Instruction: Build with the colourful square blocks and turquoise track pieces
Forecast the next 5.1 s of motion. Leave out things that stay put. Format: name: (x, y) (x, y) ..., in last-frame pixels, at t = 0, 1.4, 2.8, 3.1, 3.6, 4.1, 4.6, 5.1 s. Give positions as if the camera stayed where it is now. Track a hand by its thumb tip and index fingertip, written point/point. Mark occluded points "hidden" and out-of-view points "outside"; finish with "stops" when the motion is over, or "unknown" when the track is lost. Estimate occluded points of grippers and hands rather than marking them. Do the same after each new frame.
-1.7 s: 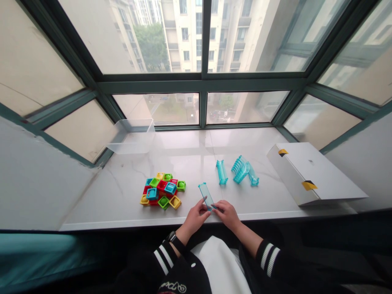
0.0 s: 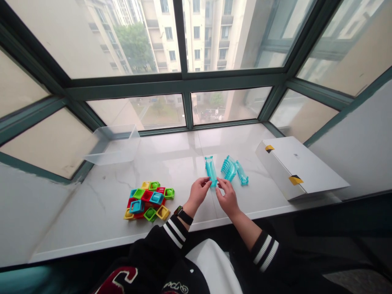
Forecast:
left hand: (211, 182)/(211, 178) (211, 180)/(210, 178) (209, 183)/(210, 182) (210, 183)/(210, 183) (210, 184)/(210, 183) (210, 184)/(209, 183) (195, 199)/(194, 196) (156, 214)/(157, 210)
right hand: (218, 187)/(216, 178) (217, 186)/(215, 176) (217, 187)/(216, 176) (216, 188)/(216, 178) (216, 188)/(216, 180) (217, 188)/(216, 181) (225, 201)/(221, 194) (224, 202)/(220, 196)

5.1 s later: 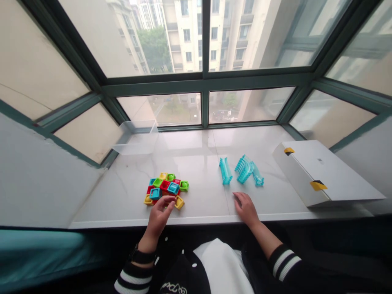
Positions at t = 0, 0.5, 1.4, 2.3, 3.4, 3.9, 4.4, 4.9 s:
pile of colourful square blocks: (166, 190) (167, 192) (188, 194) (197, 197) (194, 196) stops
yellow square block: (179, 203) (179, 203) (203, 204) (216, 204) (220, 201) (225, 197) (222, 200) (223, 203)
blue square block: (173, 188) (173, 188) (196, 191) (204, 194) stops
red square block: (165, 185) (165, 185) (188, 190) (197, 193) hidden hidden hidden hidden
left hand: (173, 201)/(174, 198) (158, 183)/(152, 178) (183, 186)/(178, 182) (191, 190)/(186, 184) (206, 210)/(209, 192) (203, 210)/(208, 192) (214, 210)/(213, 190) (222, 210)/(222, 195)
right hand: (236, 200)/(232, 194) (237, 200)/(233, 195) (231, 202)/(228, 197) (215, 209)/(213, 199) (218, 204)/(219, 196) (226, 202)/(226, 191) (222, 207)/(222, 196) (220, 210)/(220, 192)

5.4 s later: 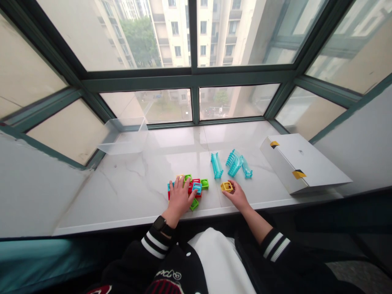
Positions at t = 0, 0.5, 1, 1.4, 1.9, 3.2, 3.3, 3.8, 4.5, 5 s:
blue square block: (197, 188) (197, 188) (197, 188) (197, 188) (197, 188) (210, 185) (210, 186) (204, 189) (206, 188) (228, 185)
right hand: (223, 190)/(227, 181) (219, 188)/(222, 179) (218, 187)/(222, 179) (218, 187)/(222, 178) (219, 188)/(224, 178) (211, 192)/(213, 183) (211, 193)/(212, 184) (206, 196)/(207, 186) (204, 196)/(205, 181) (224, 191)/(229, 179)

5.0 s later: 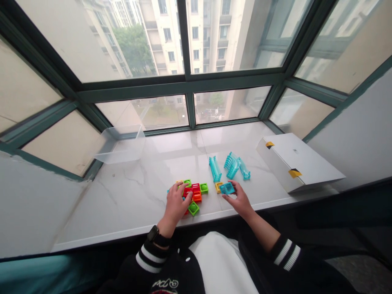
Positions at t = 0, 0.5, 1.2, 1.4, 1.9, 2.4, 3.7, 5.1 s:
blue square block: (227, 189) (238, 186) stops
red square block: (187, 191) (187, 191) (187, 191) (187, 191) (187, 191) (193, 194) (198, 197) (204, 199)
left hand: (190, 192)/(190, 186) (186, 197)/(185, 189) (187, 197)/(185, 190) (186, 197)/(185, 190) (186, 196)/(187, 190) (188, 197)/(188, 193) (200, 203)/(195, 187) (198, 204)/(201, 198)
right hand: (223, 194)/(228, 182) (234, 188)/(239, 180) (232, 190)/(238, 179) (238, 191)/(242, 181) (208, 196)/(204, 186) (194, 198)/(192, 190) (205, 203)/(201, 191) (208, 201)/(203, 191)

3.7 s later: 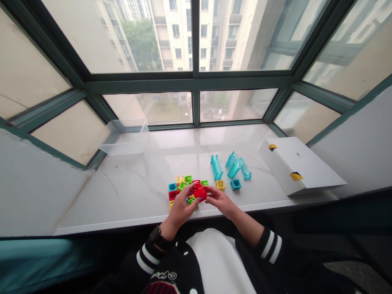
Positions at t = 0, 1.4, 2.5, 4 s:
red square block: (200, 192) (206, 194) (251, 184) (250, 184)
left hand: (200, 198)/(197, 183) (199, 199)/(202, 194) (185, 191)/(184, 183) (186, 194)/(186, 187)
right hand: (205, 199)/(202, 187) (208, 197)/(204, 187) (250, 187)/(254, 180) (249, 183)/(255, 177)

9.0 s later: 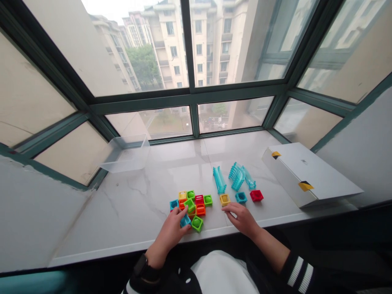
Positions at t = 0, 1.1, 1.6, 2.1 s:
blue square block: (184, 220) (183, 221) (202, 204) (211, 206)
left hand: (188, 224)/(189, 207) (186, 221)/(187, 205) (200, 208)/(198, 196) (207, 207)/(207, 198)
right hand: (227, 211)/(221, 212) (208, 235)/(198, 221) (207, 219)/(207, 197) (214, 212)/(213, 199)

